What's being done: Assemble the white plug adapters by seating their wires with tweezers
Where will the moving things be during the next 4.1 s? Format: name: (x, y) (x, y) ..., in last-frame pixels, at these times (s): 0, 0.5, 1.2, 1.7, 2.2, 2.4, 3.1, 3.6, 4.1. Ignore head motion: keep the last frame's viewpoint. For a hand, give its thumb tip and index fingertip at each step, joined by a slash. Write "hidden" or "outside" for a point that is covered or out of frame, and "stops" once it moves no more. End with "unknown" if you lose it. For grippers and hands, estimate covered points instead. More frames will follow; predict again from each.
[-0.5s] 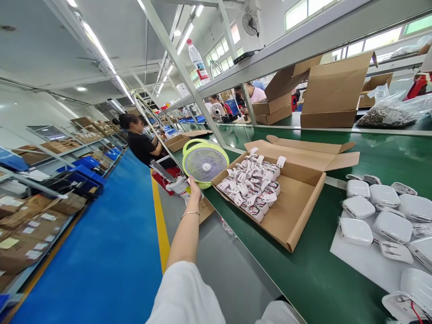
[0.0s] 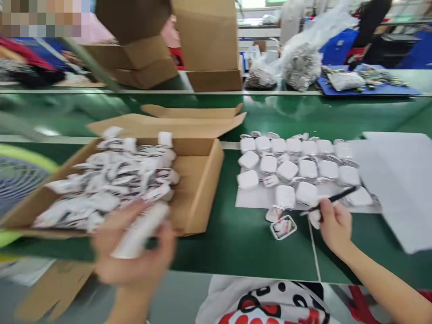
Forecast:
white plug adapter with exposed colored wires: (283, 226) (284, 227) (285, 227) (288, 229) (288, 229) (289, 228) (290, 233) (291, 235) (287, 234)
black tweezers: (331, 200) (322, 209) (312, 205) (319, 203) (313, 205) (312, 202) (309, 216) (305, 221) (305, 214)
right hand: (326, 201)/(324, 222) (313, 208)/(315, 228) (307, 200)/(307, 223) (311, 202)/(314, 222) (305, 201)/(301, 218) (304, 200)/(303, 220) (306, 217)/(316, 231) (307, 234)/(316, 239) (296, 223)/(307, 231)

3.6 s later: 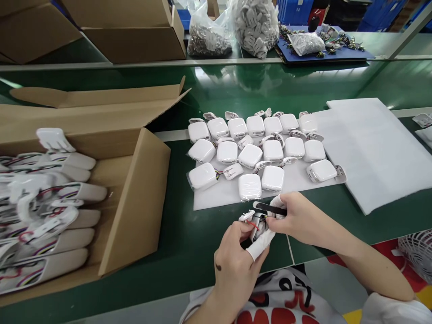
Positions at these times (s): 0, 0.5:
right hand: (272, 223)/(282, 226) (260, 214)/(273, 220)

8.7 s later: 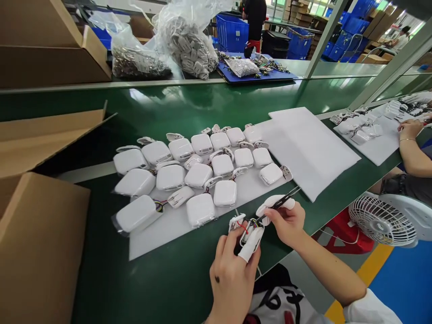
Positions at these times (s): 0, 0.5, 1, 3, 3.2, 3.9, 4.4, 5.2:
white plug adapter with exposed colored wires: (249, 234) (246, 234) (246, 224) (234, 226) (236, 226) (237, 223) (237, 222) (235, 227)
black tweezers: (279, 203) (279, 211) (288, 214) (283, 219) (287, 220) (289, 220) (275, 218) (276, 218)
right hand: (263, 212)/(261, 211) (263, 218)/(260, 218) (267, 220)/(264, 219) (262, 222)/(257, 223) (264, 223)/(258, 221) (267, 224)/(259, 228) (258, 218)/(255, 224) (258, 218)/(257, 227)

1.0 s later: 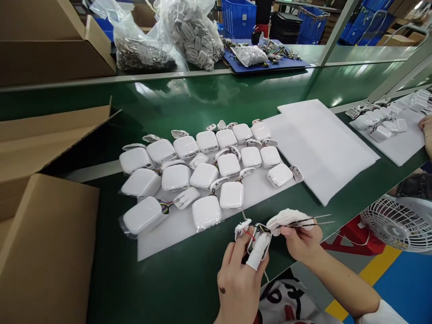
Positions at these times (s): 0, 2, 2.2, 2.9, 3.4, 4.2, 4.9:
white plug adapter with exposed colored wires: (257, 239) (242, 238) (245, 237) (246, 235) (245, 234) (244, 241) (243, 243)
black tweezers: (301, 223) (295, 227) (300, 230) (303, 230) (288, 229) (288, 227) (307, 215)
right hand: (277, 228)/(274, 228) (271, 228)/(266, 229) (274, 230)/(268, 228) (277, 233)/(269, 235) (268, 227)/(264, 232) (268, 226)/(266, 235) (289, 223)/(283, 230)

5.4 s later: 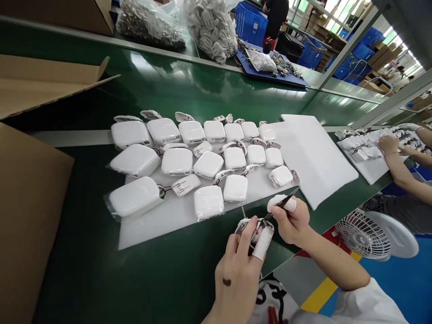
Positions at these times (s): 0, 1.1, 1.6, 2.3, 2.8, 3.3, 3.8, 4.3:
black tweezers: (281, 204) (281, 219) (294, 218) (297, 220) (301, 224) (284, 211) (279, 221) (287, 209)
right hand: (275, 208)/(271, 219) (269, 220)/(267, 228) (281, 217)/(277, 224) (280, 216)/(277, 220) (284, 222)/(279, 232) (277, 215)/(277, 229) (271, 220)/(270, 229) (283, 221)/(279, 227)

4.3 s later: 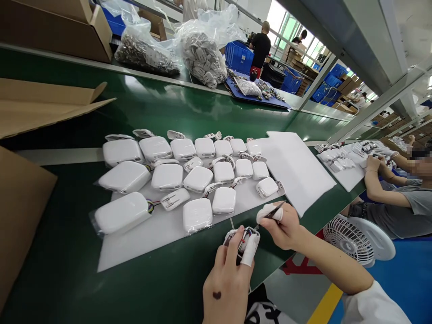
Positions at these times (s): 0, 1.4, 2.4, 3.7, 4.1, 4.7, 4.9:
black tweezers: (270, 214) (270, 230) (259, 208) (249, 217) (273, 209) (263, 228) (270, 233)
right hand: (266, 224)/(263, 231) (258, 230)/(254, 232) (252, 211)/(273, 226) (237, 222)/(257, 227) (266, 217)/(266, 228) (257, 234)/(254, 233) (259, 232)/(257, 236)

